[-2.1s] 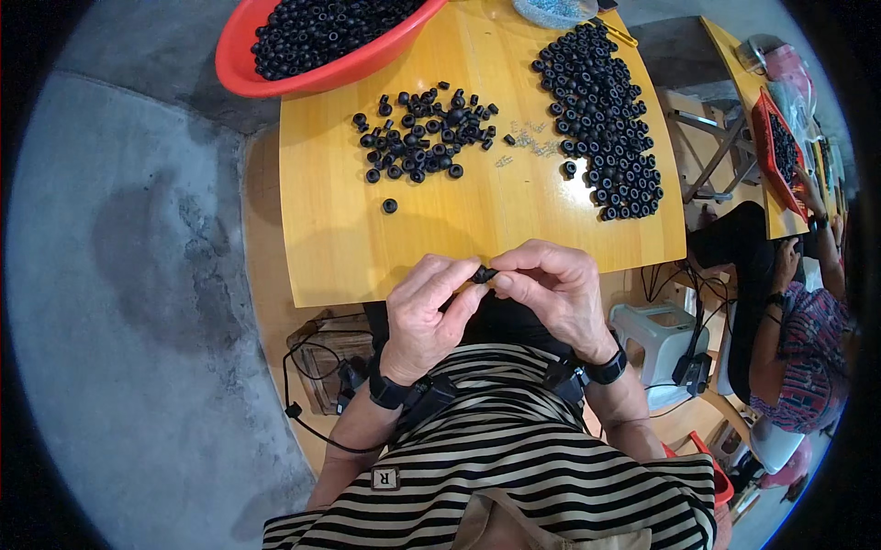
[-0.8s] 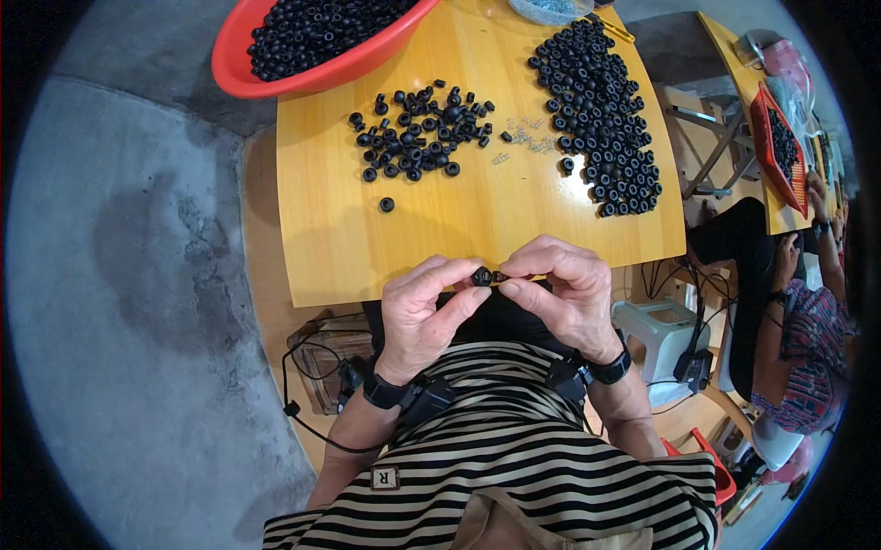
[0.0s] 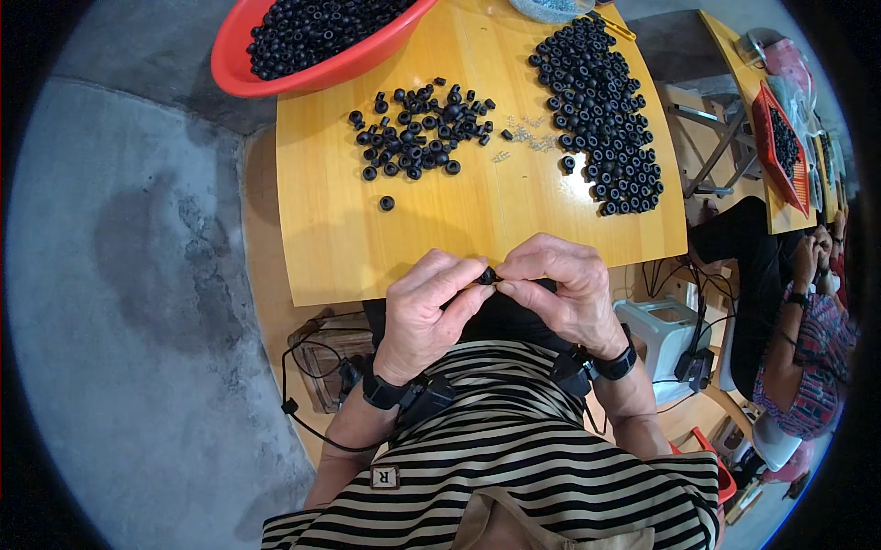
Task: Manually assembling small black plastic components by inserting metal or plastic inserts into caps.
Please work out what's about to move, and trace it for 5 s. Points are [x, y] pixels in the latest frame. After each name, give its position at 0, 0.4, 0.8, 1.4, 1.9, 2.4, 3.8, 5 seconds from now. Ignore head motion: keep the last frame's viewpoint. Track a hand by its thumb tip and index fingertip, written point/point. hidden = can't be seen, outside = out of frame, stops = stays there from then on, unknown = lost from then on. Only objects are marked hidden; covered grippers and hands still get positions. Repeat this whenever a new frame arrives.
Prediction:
round black plastic cap: [486, 276] [485, 277] [502, 289] [499, 295] hidden hidden hidden hidden
left hand: [484, 291]/[483, 264] [484, 288]/[482, 263] [496, 300]/[500, 273] [498, 307]/[503, 281] [491, 312]/[499, 292] [496, 316]/[498, 294] [493, 320]/[489, 302] [491, 317]/[492, 290]
right hand: [503, 288]/[504, 275] [500, 286]/[501, 275] [510, 303]/[509, 274] [499, 303]/[490, 292] [482, 309]/[488, 308] [483, 314]/[479, 311] [475, 320]/[487, 319] [476, 311]/[465, 307]

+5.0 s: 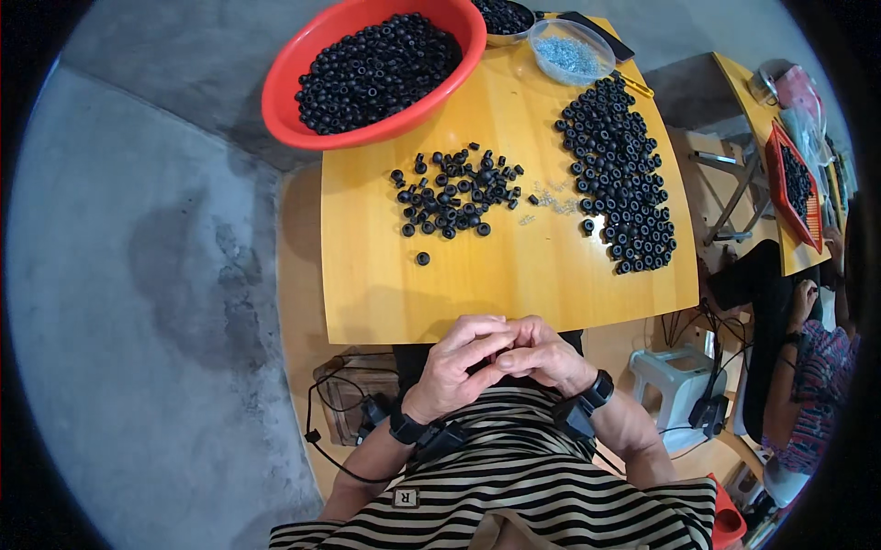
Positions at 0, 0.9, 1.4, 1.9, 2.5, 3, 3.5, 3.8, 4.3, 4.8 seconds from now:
round black plastic cap: hidden hidden hidden hidden hidden [488, 413] [497, 409] [498, 407] [503, 424] [501, 435]
left hand: [510, 364]/[513, 341] [499, 376]/[496, 357] [510, 421]/[512, 406] [502, 427]/[507, 412] [493, 426]/[497, 408] [491, 419]/[491, 406] [497, 416]/[496, 403] [503, 413]/[500, 399] [504, 429]/[503, 417] [505, 440]/[499, 428]
right hand: [497, 358]/[487, 355] [505, 363]/[511, 367] [513, 415]/[524, 414] [504, 424]/[515, 425] [494, 418]/[506, 422] [495, 409]/[504, 414] [500, 399]/[516, 403] [499, 400]/[519, 404] [515, 411]/[510, 418] [527, 410]/[512, 430]

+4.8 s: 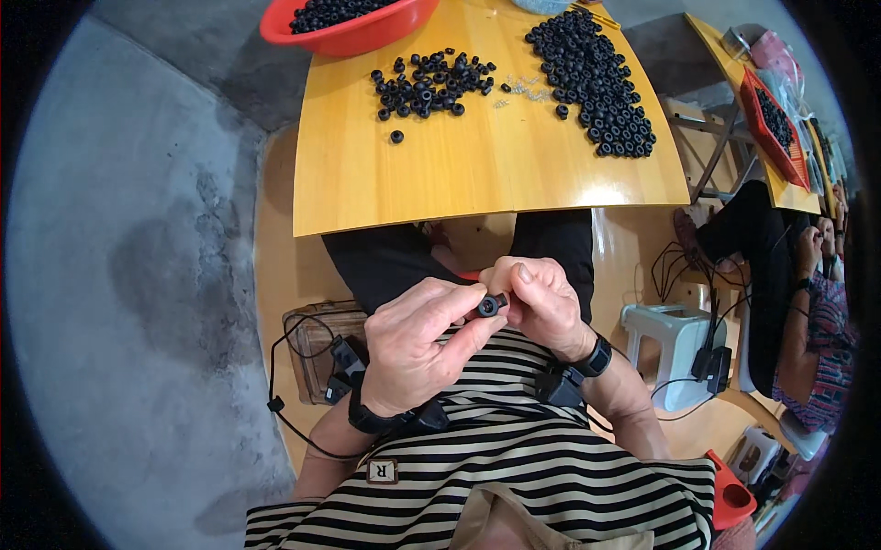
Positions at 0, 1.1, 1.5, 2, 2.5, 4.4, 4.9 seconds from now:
round black plastic cap: [489, 305] [488, 306] [479, 302] [469, 296] hidden hidden [652, 145]
left hand: [494, 319]/[485, 288] [502, 318]/[492, 289] [487, 306]/[481, 285] [480, 310]/[471, 281] [483, 306]/[485, 272] [421, 195]/[416, 191] [422, 195]/[418, 191]
right hand: [518, 263]/[502, 311] [494, 291]/[494, 307] [470, 275]/[491, 302] [477, 283]/[477, 307] [484, 284]/[491, 297] [621, 122]/[631, 117] [647, 152]/[657, 145]

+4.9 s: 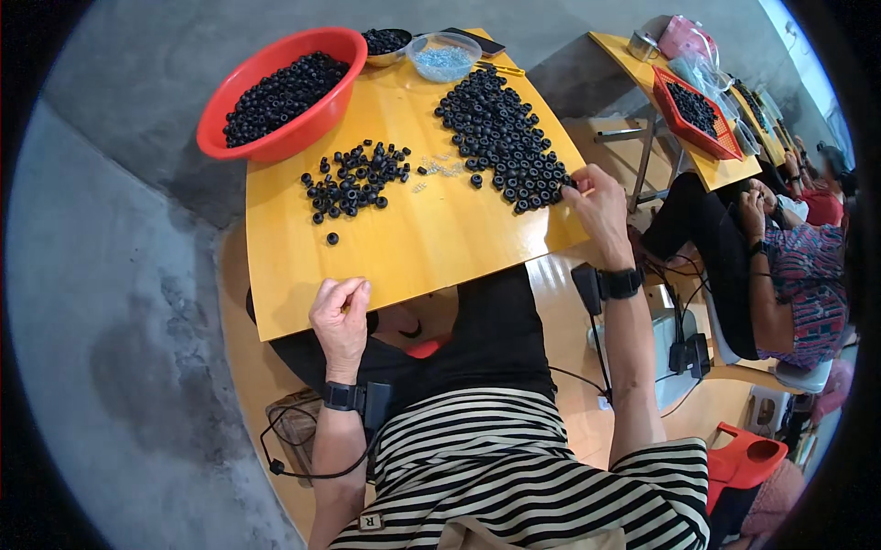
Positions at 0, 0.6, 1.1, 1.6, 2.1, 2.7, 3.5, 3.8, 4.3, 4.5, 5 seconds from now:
round black plastic cap: [570, 183] [568, 202] stops
round black plastic cap: [332, 238] [332, 238] [332, 238] [332, 238] [332, 238] [332, 238] [385, 285] [390, 289] [381, 283] [382, 281] [389, 283]
left hand: [365, 286]/[362, 282] [365, 286]/[361, 283] [366, 286]/[362, 282] [369, 283]/[365, 280] [370, 283]/[366, 280] [371, 285]/[368, 285] [380, 291]/[379, 271] [389, 297]/[385, 277] [385, 292]/[380, 272] [388, 290]/[383, 273] [396, 292]/[391, 276]
right hand: [566, 191]/[575, 181] [568, 209]/[576, 196] [458, 198]/[456, 187] [439, 193]/[440, 193] [444, 188]/[443, 182] [401, 208]/[396, 201] [394, 293]/[388, 279] [402, 297]/[389, 279] [397, 289]/[384, 273] [405, 279]/[394, 265] [460, 190]/[463, 179]

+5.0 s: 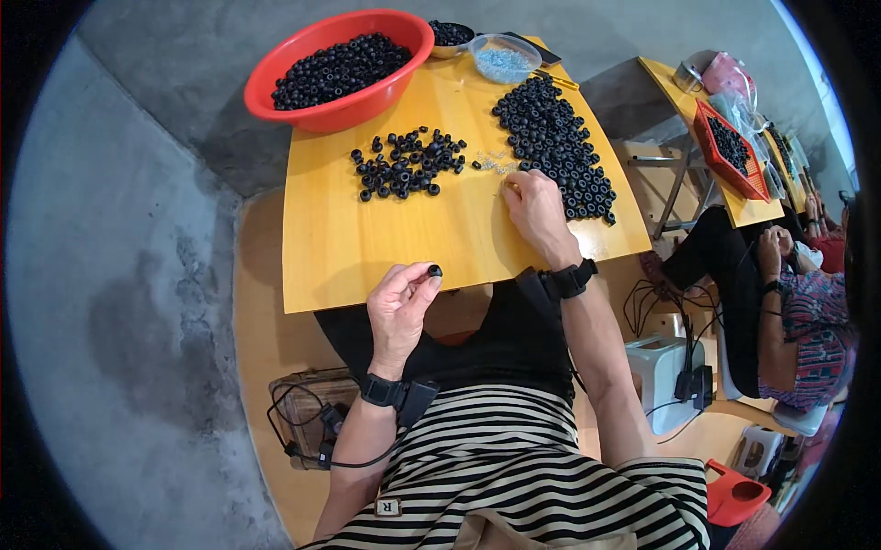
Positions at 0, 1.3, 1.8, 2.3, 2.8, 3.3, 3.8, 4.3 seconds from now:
round black plastic cap: [434, 271] [436, 286] [414, 267] [417, 266] [419, 268] [421, 272] [460, 307] [468, 319]
tiny metal spring: hidden [476, 270] hidden hidden hidden hidden [473, 309] [473, 316]
left hand: [437, 281]/[434, 265] [438, 301]/[433, 279] [417, 276]/[412, 259] [420, 276]/[414, 260] [422, 278]/[417, 261] [429, 285]/[422, 265] [460, 318]/[454, 296] [466, 328]/[463, 308]
right hand: [508, 190]/[512, 180] [485, 272]/[480, 264] [514, 198]/[515, 193] [523, 206]/[523, 202] [503, 184]/[503, 177] [501, 206]/[499, 207] [481, 311]/[483, 301] [474, 326]/[479, 314]

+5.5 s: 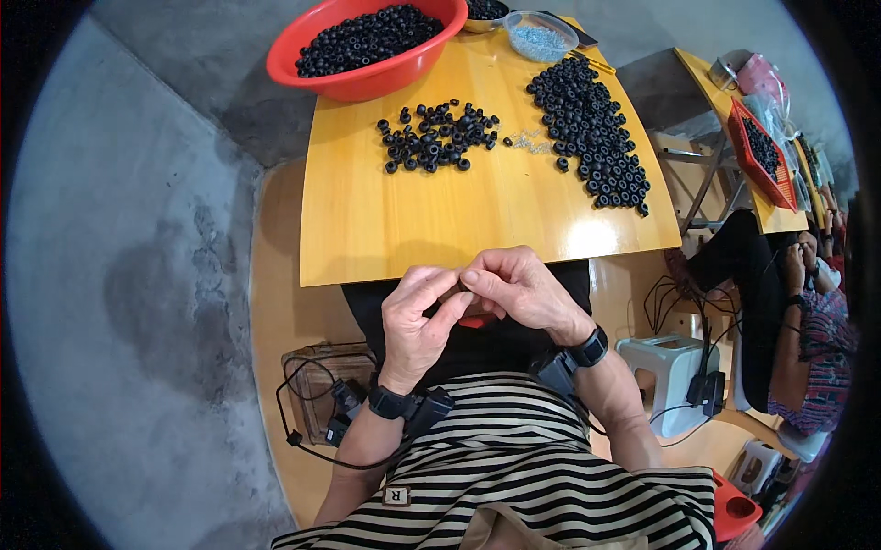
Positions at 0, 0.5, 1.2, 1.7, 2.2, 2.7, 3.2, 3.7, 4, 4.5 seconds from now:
round black plastic cap: hidden [456, 270] [458, 269] [468, 287] [477, 319] [477, 325] [482, 324] [483, 326] [484, 324] [490, 319]
small black plastic insert: [507, 142] [507, 142] [498, 153] [508, 250] [485, 296] [493, 300] [497, 291] [502, 299] [507, 308] [506, 317]
left hand: [465, 296]/[460, 272] [460, 283]/[455, 263] [461, 281]/[457, 264] [469, 302]/[468, 279] [477, 338]/[475, 307] [477, 344]/[478, 311] [480, 341]/[482, 310] [484, 343]/[485, 309] [485, 343]/[486, 311] [490, 337]/[487, 305]
right hand: [464, 272]/[470, 297] [518, 150]/[514, 135] [503, 160]/[502, 153] [512, 245]/[506, 238] [494, 296]/[486, 280] [493, 306]/[494, 293] [500, 300]/[496, 282] [503, 310]/[500, 295] [508, 320]/[504, 298] [505, 327]/[503, 306]

